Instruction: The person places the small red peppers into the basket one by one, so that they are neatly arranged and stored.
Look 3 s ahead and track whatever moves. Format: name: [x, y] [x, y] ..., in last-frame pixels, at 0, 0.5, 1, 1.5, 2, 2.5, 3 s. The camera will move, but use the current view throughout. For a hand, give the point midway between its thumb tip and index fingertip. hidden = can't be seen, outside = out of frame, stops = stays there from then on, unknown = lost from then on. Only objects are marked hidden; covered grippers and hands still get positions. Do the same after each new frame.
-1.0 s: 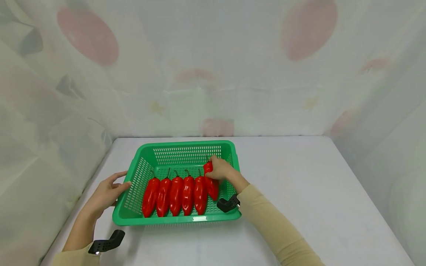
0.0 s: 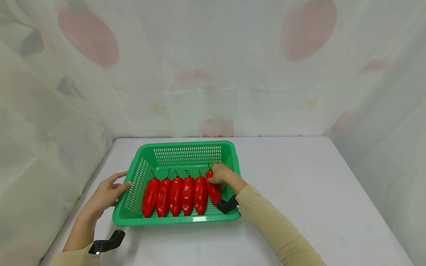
right hand: [205, 177] [206, 180] [206, 182] [207, 183] [208, 182] [204, 169] [209, 162]

